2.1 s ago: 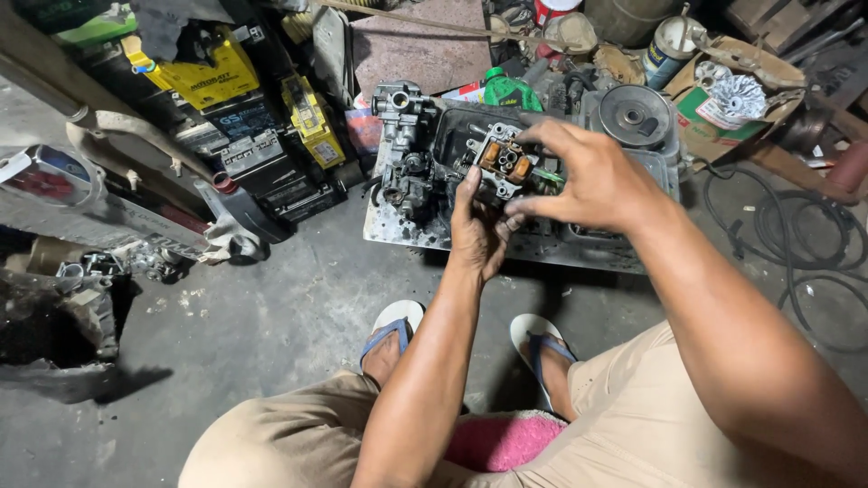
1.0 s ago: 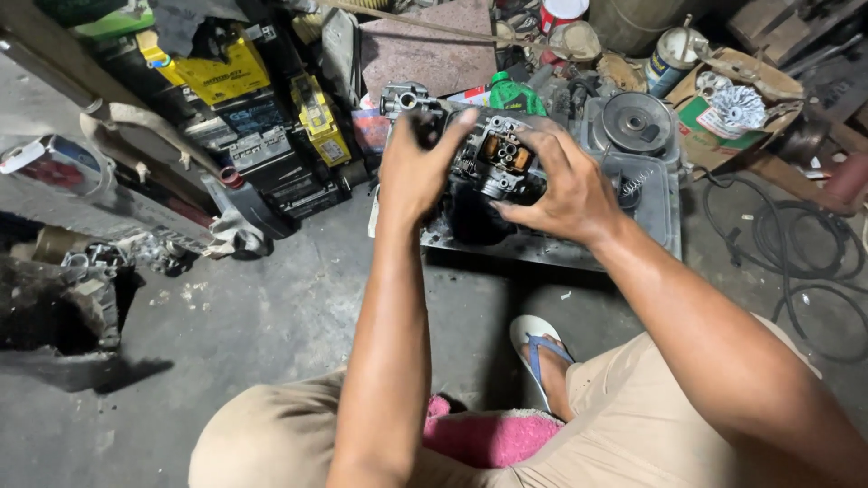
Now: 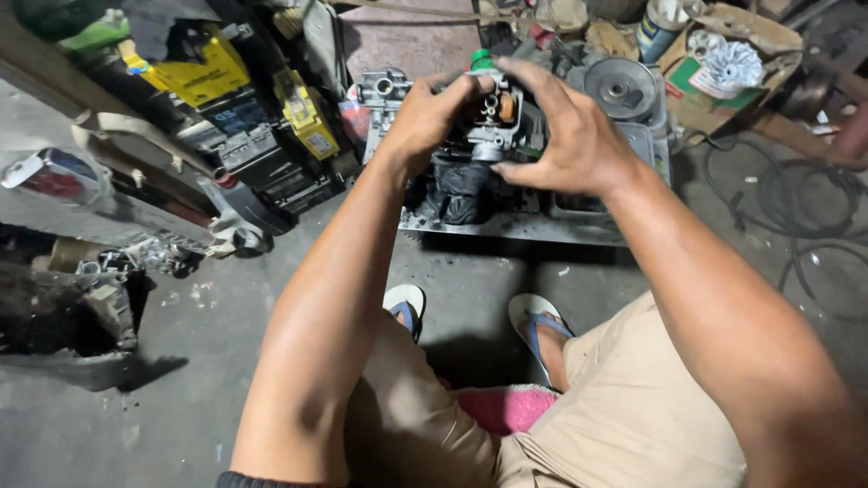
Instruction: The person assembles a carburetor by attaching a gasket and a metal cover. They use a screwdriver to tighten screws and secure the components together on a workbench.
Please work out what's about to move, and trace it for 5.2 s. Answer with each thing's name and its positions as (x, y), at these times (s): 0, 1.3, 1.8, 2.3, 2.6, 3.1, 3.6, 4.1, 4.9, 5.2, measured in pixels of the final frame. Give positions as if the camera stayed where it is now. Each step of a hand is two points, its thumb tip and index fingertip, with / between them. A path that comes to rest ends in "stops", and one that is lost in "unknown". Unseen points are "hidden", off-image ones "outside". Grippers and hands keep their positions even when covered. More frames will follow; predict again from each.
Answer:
metal carburetor with orange floats: (491, 117) (603, 94) (627, 106) (613, 107) (610, 104) (608, 107) (605, 108) (599, 106) (548, 79) (484, 77)
left hand: (482, 82)/(491, 87) (608, 65)/(567, 76) (629, 78)/(605, 89) (618, 78)/(581, 86) (616, 75)/(587, 85) (612, 78)/(590, 91) (610, 78)/(587, 90) (603, 76)/(570, 87) (557, 68)/(528, 66) (500, 74)/(458, 72)
right hand: (508, 168)/(507, 61) (635, 93)/(641, 59) (667, 148)/(672, 119) (581, 178)/(592, 169) (583, 172)/(602, 166) (603, 184)/(608, 179) (585, 201)/(594, 198) (592, 194)/(597, 184) (599, 68)/(599, 61) (529, 81)/(531, 68)

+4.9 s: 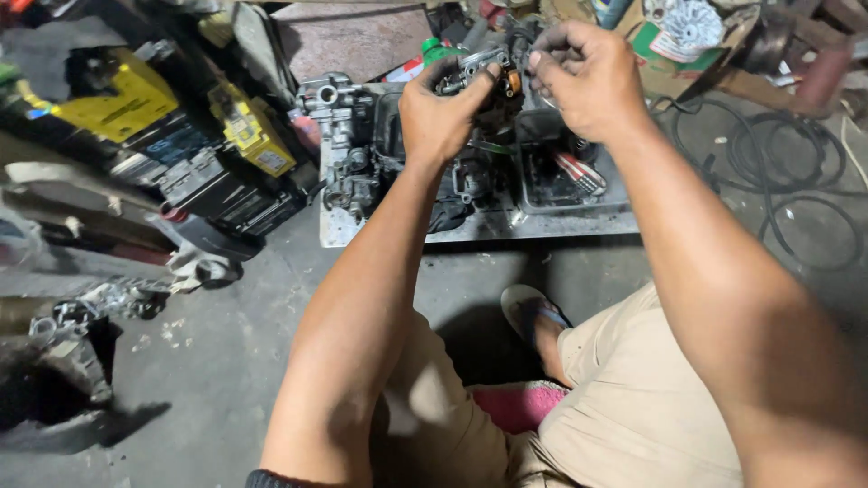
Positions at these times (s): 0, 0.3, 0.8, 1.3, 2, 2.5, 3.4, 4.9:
metal carburetor with orange floats: (486, 84) (413, 95) (336, 134) (355, 123) (381, 110) (380, 111) (385, 105) (417, 93)
left hand: (492, 74)/(462, 70) (430, 92)/(385, 90) (366, 138)/(315, 120) (388, 126)/(328, 112) (410, 117)/(351, 98) (412, 114)/(353, 105) (420, 109)/(350, 94) (447, 107)/(384, 84)
right hand: (539, 64)/(538, 56) (464, 93)/(463, 79) (390, 126)/(386, 112) (402, 112)/(396, 105) (427, 80)/(454, 117) (424, 102)/(422, 92) (427, 98)/(430, 105) (461, 85)/(462, 90)

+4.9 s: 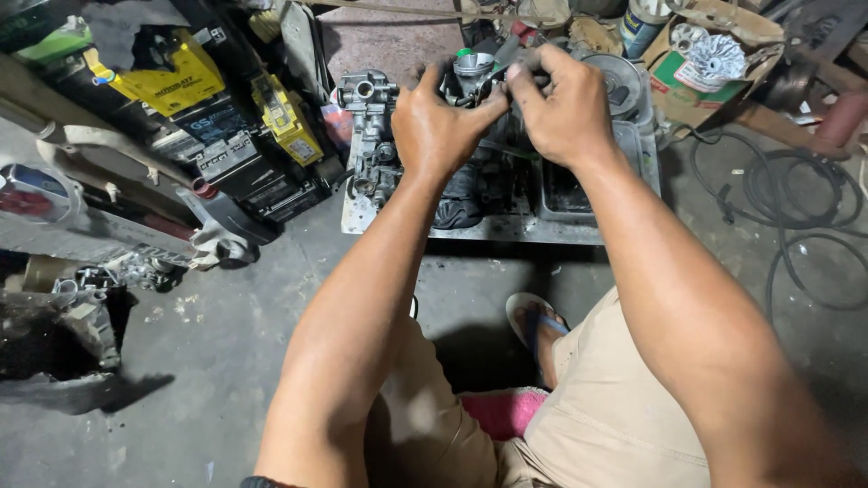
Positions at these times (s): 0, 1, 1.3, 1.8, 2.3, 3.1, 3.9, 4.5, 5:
metal carburetor with orange floats: (473, 79) (527, 87) (532, 88) (524, 88) (517, 86) (422, 85) (345, 95) (344, 96) (352, 96)
red and white handled screwdriver: hidden hidden hidden (594, 190) (579, 176) (530, 131) (457, 126) (460, 115) (467, 118)
left hand: (500, 95)/(442, 69) (558, 102)/(514, 67) (559, 106)/(516, 70) (552, 106)/(510, 72) (545, 100)/(501, 70) (453, 93)/(403, 75) (378, 103)/(328, 79) (382, 103)/(331, 80) (384, 105)/(335, 81)
right hand: (518, 74)/(518, 79) (583, 97)/(584, 107) (579, 151)/(582, 144) (570, 160)/(578, 146) (558, 158)/(560, 148) (516, 94)/(516, 70) (459, 153)/(448, 91) (470, 144)/(467, 102) (476, 144)/(476, 102)

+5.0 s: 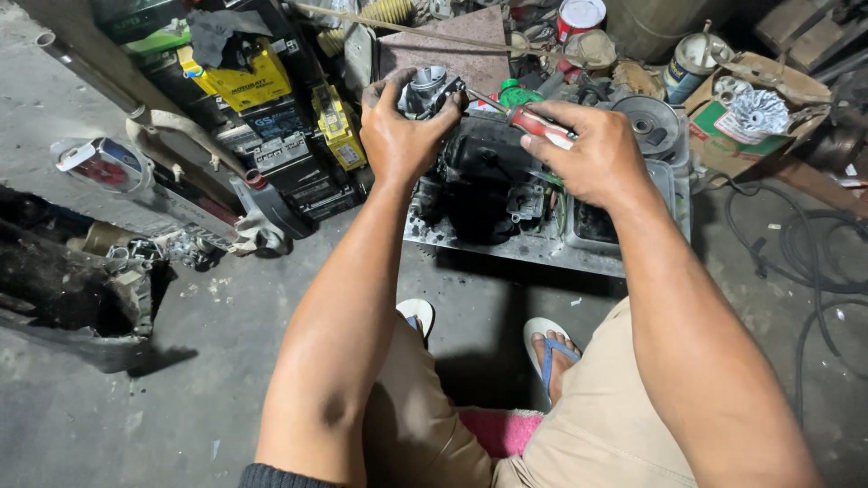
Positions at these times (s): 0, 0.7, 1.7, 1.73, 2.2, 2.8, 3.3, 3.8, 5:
red and white handled screwdriver: (530, 123) (536, 123) (532, 115) (532, 115) (536, 112) (536, 112) (534, 107) stops
right hand: (535, 147)/(540, 110) (538, 147)/(543, 108) (548, 138)/(551, 105) (549, 137)/(552, 104) (552, 134)/(556, 103) (553, 133)/(555, 101) (564, 115)/(578, 84) (576, 88)/(582, 90) (568, 106)/(580, 85)

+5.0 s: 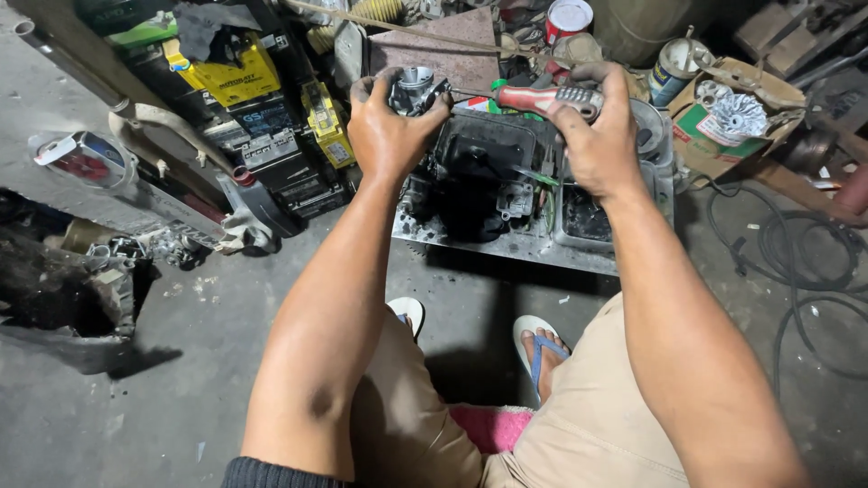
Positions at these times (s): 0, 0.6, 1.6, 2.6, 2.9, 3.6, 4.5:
metal carburetor with orange floats: (416, 92) (412, 91) (408, 87) (410, 93) (400, 80) (443, 89) (449, 101)
red and white handled screwdriver: (529, 100) (525, 102) (518, 102) (523, 114) (509, 165) (458, 214) (461, 218)
left hand: (445, 103)/(400, 75) (442, 100)/(397, 74) (436, 96)/(388, 74) (434, 105)/(394, 74) (390, 66)/(377, 72) (414, 72)/(401, 94) (418, 71)/(406, 98)
right hand: (560, 105)/(571, 84) (560, 108)/(566, 86) (551, 107)/(555, 93) (564, 100)/(550, 113) (518, 170)/(536, 169) (483, 233)/(487, 231) (486, 235)/(489, 236)

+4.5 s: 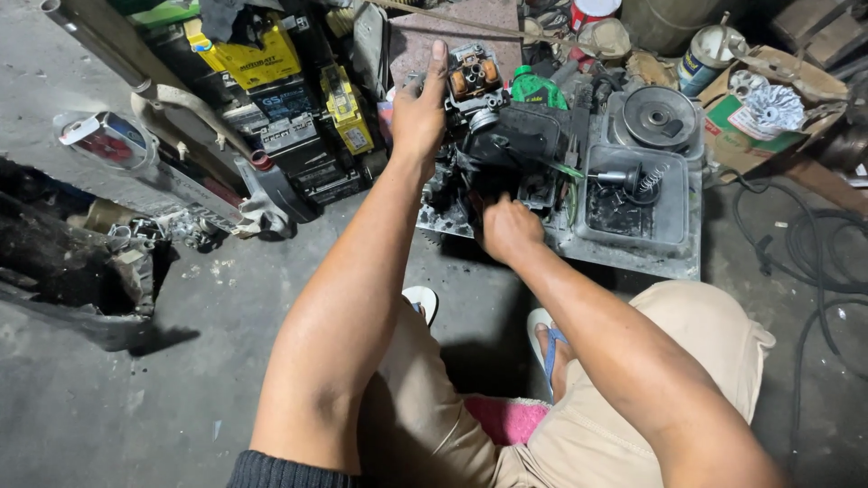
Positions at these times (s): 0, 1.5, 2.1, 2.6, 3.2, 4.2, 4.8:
metal carburetor with orange floats: (471, 85) (636, 105) (638, 112) (630, 108) (630, 99) (635, 82) (632, 82)
red and white handled screwdriver: (477, 206) (490, 179) stops
left hand: (441, 53)/(427, 81) (619, 63)/(605, 87) (618, 73)/(607, 101) (603, 74)/(590, 99) (620, 58)/(602, 85) (614, 51)/(596, 84) (610, 51)/(585, 84)
right hand: (502, 225)/(505, 225) (627, 204)/(632, 199) (605, 220)/(615, 209) (595, 193)/(595, 175) (611, 190)/(609, 188) (651, 197)/(656, 193) (662, 163)/(668, 152)

